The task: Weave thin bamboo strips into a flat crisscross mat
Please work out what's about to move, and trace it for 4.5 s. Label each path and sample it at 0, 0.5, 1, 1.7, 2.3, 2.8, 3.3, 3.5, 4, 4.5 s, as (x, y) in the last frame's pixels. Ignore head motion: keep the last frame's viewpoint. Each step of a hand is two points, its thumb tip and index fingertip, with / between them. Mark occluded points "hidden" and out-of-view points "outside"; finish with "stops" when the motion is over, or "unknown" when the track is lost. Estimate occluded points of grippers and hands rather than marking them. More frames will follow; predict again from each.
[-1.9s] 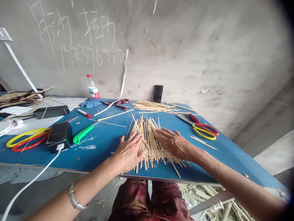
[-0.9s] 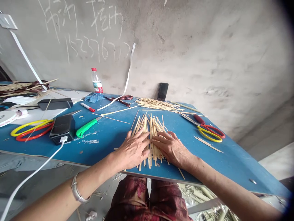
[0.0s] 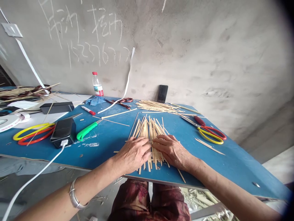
left hand: (149, 152)/(151, 151) (154, 155)/(157, 143) (157, 155)/(158, 141) (158, 156)/(160, 145) (159, 156)/(160, 144) (160, 156)/(161, 144) (161, 155)/(161, 144) (161, 156)/(161, 144) (160, 155)/(163, 147) (159, 155)/(164, 146)
right hand: (159, 150)/(151, 147) (163, 144)/(155, 143) (167, 141)/(161, 134) (168, 142)/(164, 139) (166, 143)/(160, 139) (168, 142)/(161, 138) (166, 143)/(160, 139) (167, 143)/(159, 139) (167, 144)/(160, 141) (168, 144)/(160, 141)

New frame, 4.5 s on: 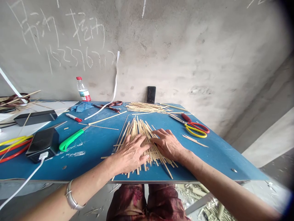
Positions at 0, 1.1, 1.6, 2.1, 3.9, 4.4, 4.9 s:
partly woven bamboo strip mat: (144, 145) (137, 145) (134, 146) (135, 146) (131, 146) (139, 148) (141, 147)
left hand: (148, 155)/(153, 146) (118, 152)/(122, 143) (111, 154)/(118, 147) (111, 151)/(117, 147) (100, 160)/(103, 165) (105, 156)/(101, 163) (105, 156)/(102, 163)
right hand: (156, 143)/(150, 141) (138, 152)/(131, 143) (128, 153)/(124, 149) (129, 153)/(124, 146) (134, 135)/(132, 136) (171, 147)/(173, 151) (171, 147)/(174, 151)

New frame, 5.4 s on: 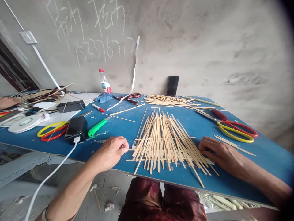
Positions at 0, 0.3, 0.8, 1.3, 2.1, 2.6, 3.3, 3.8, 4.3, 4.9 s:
left hand: (124, 148)/(124, 153) (124, 149)/(125, 153) (132, 152)/(138, 155) (134, 157)/(141, 152) (134, 157)/(139, 157) (132, 155)/(138, 159) (141, 159)/(144, 155) (142, 155)/(143, 156) (141, 153)/(142, 156) (141, 152)/(143, 152)
right hand: (200, 149)/(204, 155) (200, 149)/(203, 155) (201, 152)/(204, 157) (201, 153)/(202, 157) (201, 158)/(203, 158) (200, 157)/(202, 158) (191, 162)/(191, 153) (184, 158)/(182, 157) (184, 157)/(181, 156) (182, 147)/(177, 146)

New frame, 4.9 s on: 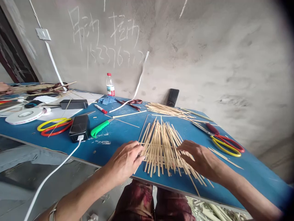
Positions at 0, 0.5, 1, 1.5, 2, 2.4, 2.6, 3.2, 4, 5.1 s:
left hand: (144, 156)/(145, 156) (153, 156)/(150, 150) (152, 156)/(149, 149) (151, 156)/(149, 151) (148, 161)/(150, 142) (138, 180)/(144, 154) (133, 171)/(142, 155) (141, 171)/(145, 152) (153, 167)/(156, 151) (178, 168)/(172, 154)
right hand: (181, 155)/(176, 153) (172, 149)/(171, 150) (172, 149)/(172, 151) (172, 149)/(173, 153) (174, 147)/(172, 149) (171, 149)/(168, 148) (171, 150)/(169, 149) (171, 150)/(169, 150) (195, 152)/(188, 151) (183, 154)/(179, 153)

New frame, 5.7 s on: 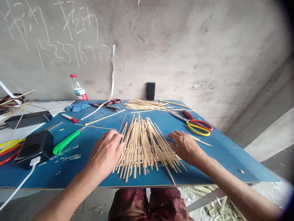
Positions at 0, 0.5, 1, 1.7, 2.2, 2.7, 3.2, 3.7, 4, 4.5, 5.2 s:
left hand: (123, 142)/(124, 138) (135, 150)/(143, 152) (133, 142)/(141, 146) (135, 144)/(140, 145) (134, 144)/(141, 144) (134, 143)/(140, 145) (133, 144)/(140, 145) (133, 144)/(139, 145) (133, 144)/(139, 145) (133, 143)/(141, 144) (141, 148)/(146, 150)
right hand: (171, 141)/(168, 140) (164, 140)/(158, 137) (161, 141)/(149, 145) (154, 142)/(148, 143) (153, 143)/(146, 144) (152, 143)/(147, 144) (152, 142)/(144, 140) (151, 143)/(143, 141) (157, 142)/(152, 149) (159, 154)/(154, 159) (160, 156)/(155, 161)

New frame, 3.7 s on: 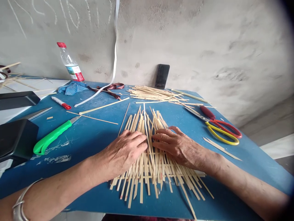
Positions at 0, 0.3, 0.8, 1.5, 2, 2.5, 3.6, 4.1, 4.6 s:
left hand: (138, 149)/(145, 150) (138, 149)/(146, 150) (138, 149)/(148, 149) (149, 158)/(156, 160) (148, 157)/(153, 158) (145, 157)/(157, 156) (147, 158)/(160, 156) (145, 156)/(159, 154) (144, 155)/(163, 155)
right hand: (162, 150)/(151, 145) (175, 156)/(165, 162) (177, 175)/(168, 177) (179, 180)/(168, 179) (180, 182)/(168, 179) (178, 157)/(163, 154) (167, 142)/(155, 140) (170, 145)/(160, 147) (170, 149)/(159, 151)

